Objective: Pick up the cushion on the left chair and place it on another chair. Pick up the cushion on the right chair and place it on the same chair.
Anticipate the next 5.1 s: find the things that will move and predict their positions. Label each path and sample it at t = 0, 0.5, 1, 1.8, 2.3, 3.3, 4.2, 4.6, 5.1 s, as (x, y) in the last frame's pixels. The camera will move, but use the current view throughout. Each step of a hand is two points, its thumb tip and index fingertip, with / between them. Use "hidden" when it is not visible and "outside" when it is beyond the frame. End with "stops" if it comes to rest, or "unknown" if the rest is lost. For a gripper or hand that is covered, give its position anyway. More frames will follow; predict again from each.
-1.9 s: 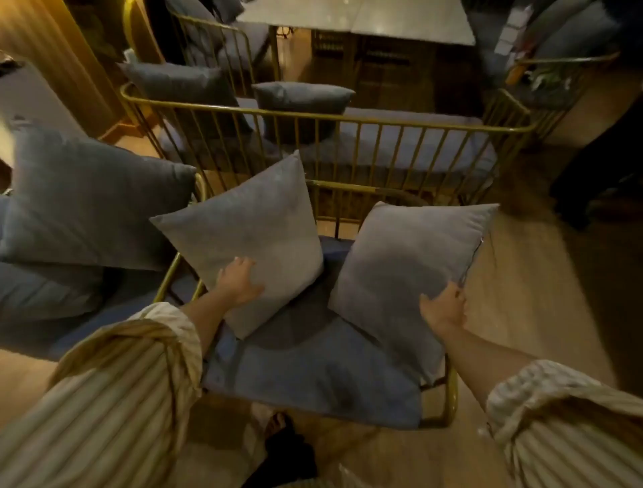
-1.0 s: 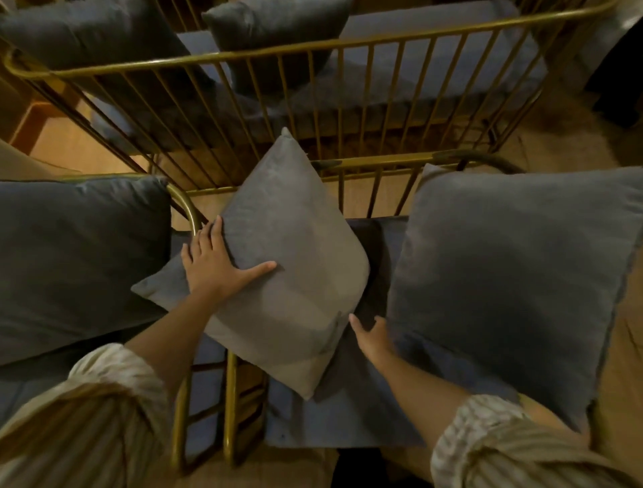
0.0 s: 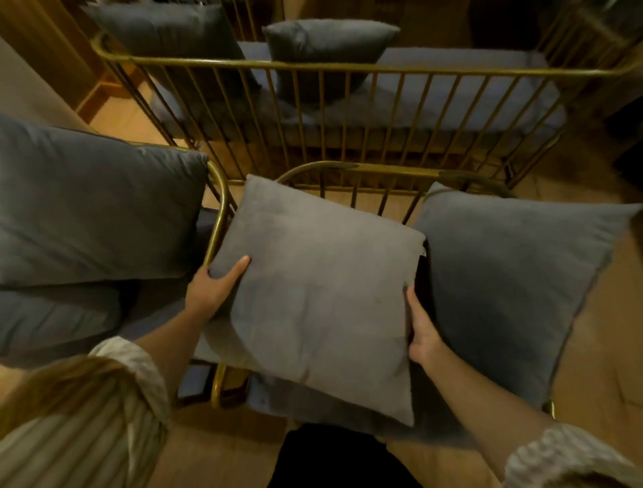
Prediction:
gray square cushion: (316, 292) (270, 294) (140, 308) (119, 229) (102, 231) (179, 271) stops
gray square cushion: (507, 282) (507, 282) (507, 282) (507, 282) (507, 282) (507, 282) (492, 277) (435, 304) (361, 353)
left hand: (246, 259)/(215, 267) (135, 327)/(131, 348) outside (41, 269)/outside (43, 267)/outside (392, 283)/(371, 262) (405, 236)/(422, 245) (353, 257)/(353, 271) (291, 332)/(297, 349)
right hand: (401, 284)/(386, 296) (376, 274)/(365, 276) (182, 271)/(213, 247) (103, 229)/(153, 193) (147, 241)/(201, 218) (543, 333)/(587, 331) (530, 322)/(570, 324) (524, 355)/(516, 353) (433, 363)/(443, 363)

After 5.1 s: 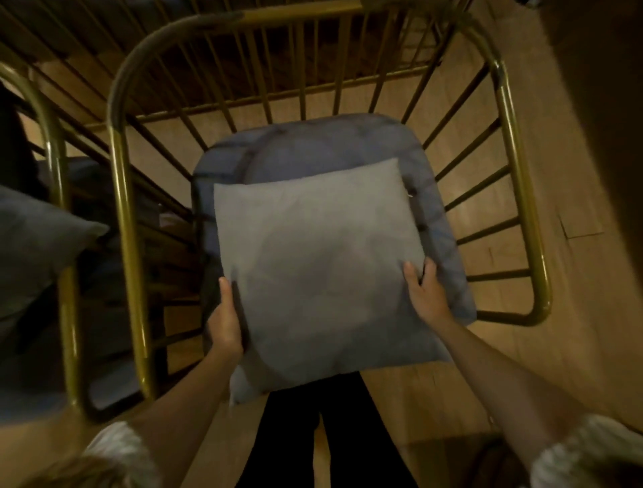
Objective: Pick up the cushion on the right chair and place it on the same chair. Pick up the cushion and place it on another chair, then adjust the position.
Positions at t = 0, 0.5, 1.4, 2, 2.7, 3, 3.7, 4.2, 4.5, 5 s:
gray square cushion: (30, 247) (30, 247) (30, 247) outside (1, 170) (159, 132) (317, 209) (316, 184) (309, 123) (302, 87)
left hand: (224, 277)/(245, 295) (249, 304)/(234, 310) outside outside outside outside (209, 161)/(184, 166) (216, 170)/(198, 175) (149, 56)/(170, 87) (251, 41)/(204, 5)
right hand: (410, 256)/(418, 254) (392, 288)/(423, 280) (63, 235)/(53, 155) outside outside outside (403, 112)/(424, 100) (444, 127)/(442, 138) outside (368, 37)/(392, 1)

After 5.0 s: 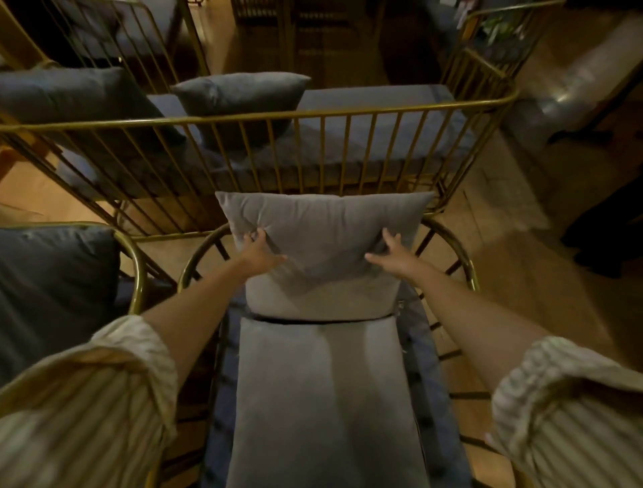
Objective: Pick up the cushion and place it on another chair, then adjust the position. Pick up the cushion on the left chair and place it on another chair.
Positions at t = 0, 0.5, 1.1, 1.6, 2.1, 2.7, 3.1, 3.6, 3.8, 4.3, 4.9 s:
gray square cushion: (50, 297) (50, 297) (50, 297) (50, 297) (68, 298) (99, 325) (90, 328) (31, 348) (39, 317) (258, 323) (327, 352)
left hand: (287, 254)/(261, 226) (274, 287)/(246, 244) (16, 391)/outside outside outside outside outside outside outside (30, 392)/(56, 384) (247, 479)/(226, 397)
right hand: (365, 254)/(384, 228) (355, 277)/(372, 239) (154, 324)/(171, 292) (9, 331)/(46, 316) (6, 295)/(82, 285) (50, 294)/(110, 302) (60, 313)/(106, 330) (24, 324)/(34, 340) (27, 321)/(51, 328) (260, 406)/(322, 360) (311, 466)/(363, 404)

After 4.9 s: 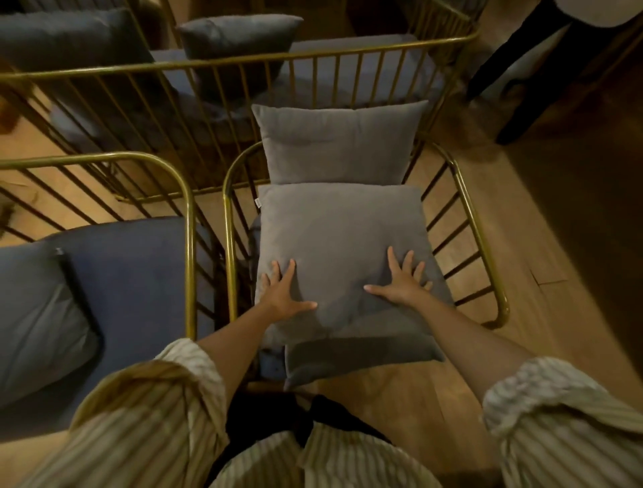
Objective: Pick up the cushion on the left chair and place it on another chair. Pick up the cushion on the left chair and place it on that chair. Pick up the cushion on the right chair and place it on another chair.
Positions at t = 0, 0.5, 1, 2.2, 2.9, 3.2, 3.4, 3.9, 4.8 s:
gray square cushion: (344, 257) (359, 255) (359, 255) (359, 255) (359, 255) (359, 255) (359, 255) (359, 255) (348, 264)
blue-gray square cushion: (35, 317) (35, 317) (35, 317) outside (84, 327) (96, 329) (100, 328) (101, 351) (101, 351)
left hand: (317, 303)/(288, 259) (204, 317)/(168, 286) outside outside outside outside outside (67, 337)/(42, 318) (291, 251)/(266, 236)
right hand: (363, 287)/(392, 249) (283, 253)/(313, 227) (72, 294)/(120, 266) outside/(38, 297) (100, 313)/(138, 310) (107, 323)/(141, 308) (109, 330)/(149, 317) (133, 342)/(163, 337) (410, 264)/(433, 278)

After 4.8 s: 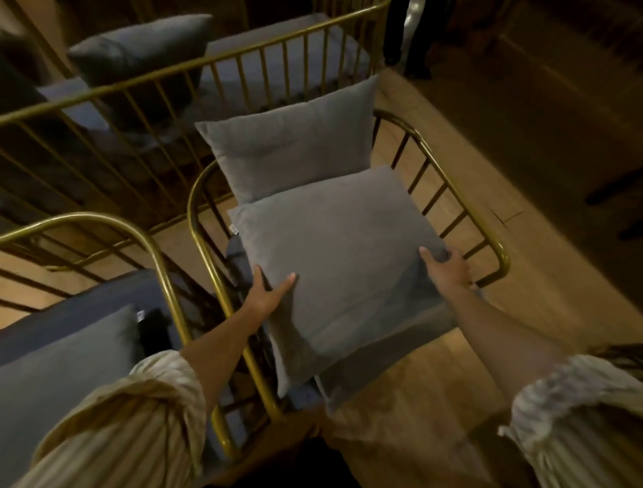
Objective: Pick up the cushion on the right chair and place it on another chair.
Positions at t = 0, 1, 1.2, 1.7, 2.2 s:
gray square cushion: (342, 262) (250, 243) (166, 247) outside (44, 284)
left hand: (295, 273)/(258, 263) (78, 237)/(94, 249) outside outside outside
right hand: (419, 247)/(442, 252) (329, 215)/(332, 220) (206, 214)/(234, 220) outside outside/(31, 232)

